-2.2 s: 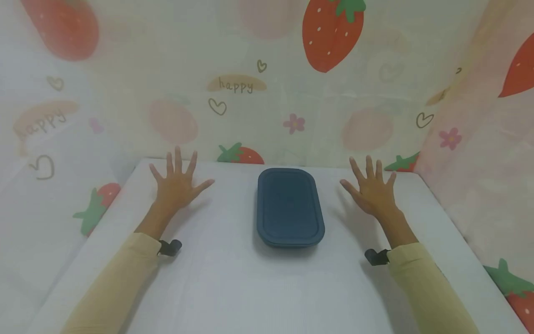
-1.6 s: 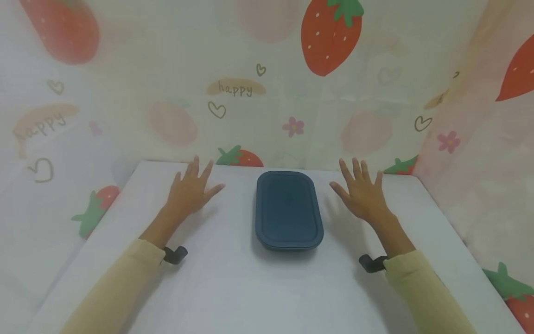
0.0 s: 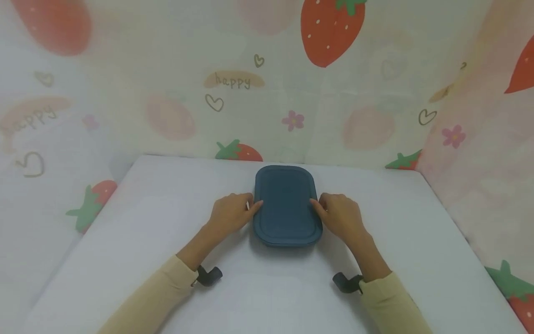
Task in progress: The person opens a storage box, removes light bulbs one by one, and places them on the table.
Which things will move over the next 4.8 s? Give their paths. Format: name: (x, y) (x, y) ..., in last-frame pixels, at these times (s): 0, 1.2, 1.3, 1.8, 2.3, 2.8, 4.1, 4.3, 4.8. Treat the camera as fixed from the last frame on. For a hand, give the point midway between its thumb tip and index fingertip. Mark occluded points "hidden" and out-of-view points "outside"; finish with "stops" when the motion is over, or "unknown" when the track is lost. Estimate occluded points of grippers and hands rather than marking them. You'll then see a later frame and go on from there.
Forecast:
dark blue box lid: (287, 204) (287, 203) (287, 204) (286, 199) (276, 193) (255, 193) (201, 195) (196, 196) (194, 201)
left hand: (254, 205) (254, 205) (254, 205) (252, 200) (242, 193) (223, 194) (174, 195) (170, 195) (168, 203)
right hand: (310, 205) (311, 206) (311, 206) (309, 202) (302, 196) (284, 196) (233, 201) (227, 204) (221, 211)

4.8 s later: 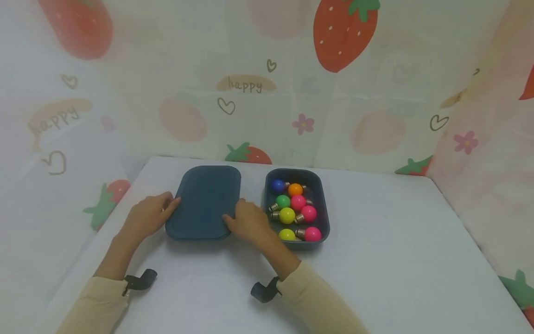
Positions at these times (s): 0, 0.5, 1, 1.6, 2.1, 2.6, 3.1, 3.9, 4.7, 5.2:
dark blue box lid: (205, 201) (206, 209) (207, 213) stops
left hand: (180, 203) (180, 210) (181, 214) (183, 218) (196, 202) (234, 195) (253, 196) (264, 197) stops
right hand: (231, 211) (231, 214) (231, 218) (231, 221) (226, 219) (259, 201) (286, 194) (291, 204) (295, 210) (297, 212)

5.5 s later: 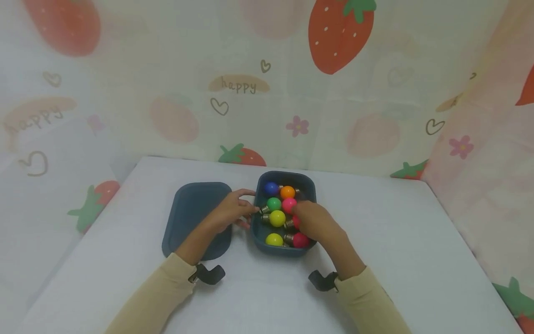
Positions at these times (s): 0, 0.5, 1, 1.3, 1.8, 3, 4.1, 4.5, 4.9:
pink light bulb: (297, 221) (296, 222) (295, 223) (296, 223) (297, 214) (330, 195) (337, 201) stops
right hand: (292, 220) (291, 220) (288, 221) (289, 220) (289, 214) (320, 191) (330, 195) stops

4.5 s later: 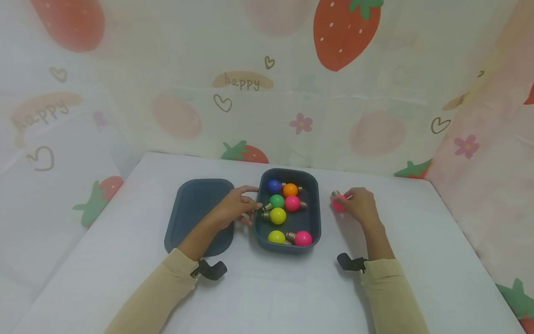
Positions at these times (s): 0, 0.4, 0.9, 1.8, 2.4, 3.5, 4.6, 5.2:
yellow light bulb: (278, 216) (278, 216) (278, 216) (278, 216) (278, 216) (277, 216) (282, 213) (300, 199)
right hand: (332, 197) (333, 196) (339, 190) (309, 183) (283, 199) (272, 213) (276, 210) (292, 197)

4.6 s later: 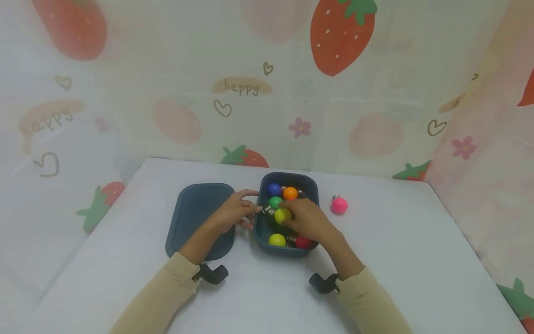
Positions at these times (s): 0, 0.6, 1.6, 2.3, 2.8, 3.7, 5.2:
yellow light bulb: (282, 216) (299, 202) (332, 197) (355, 199) (359, 200) (357, 207) (358, 207)
right hand: (276, 213) (292, 200) (325, 194) (346, 195) (350, 196) (348, 202) (341, 189)

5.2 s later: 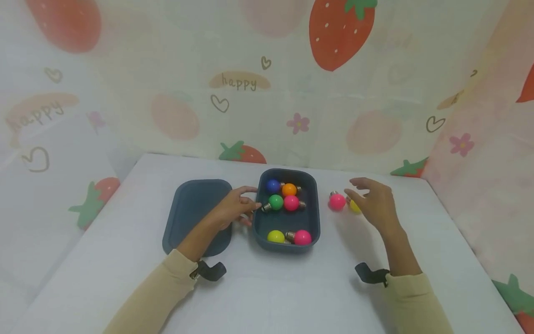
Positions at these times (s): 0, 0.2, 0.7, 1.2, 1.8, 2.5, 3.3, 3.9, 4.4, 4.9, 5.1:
yellow light bulb: (276, 237) (276, 237) (276, 237) (276, 237) (276, 237) (273, 234) (282, 220) (301, 205) (318, 195) (336, 188) (342, 186)
right hand: (340, 186) (330, 187) (300, 202) (283, 219) (272, 228) (268, 231) (276, 217) (294, 202) (311, 191) (328, 184) (335, 182)

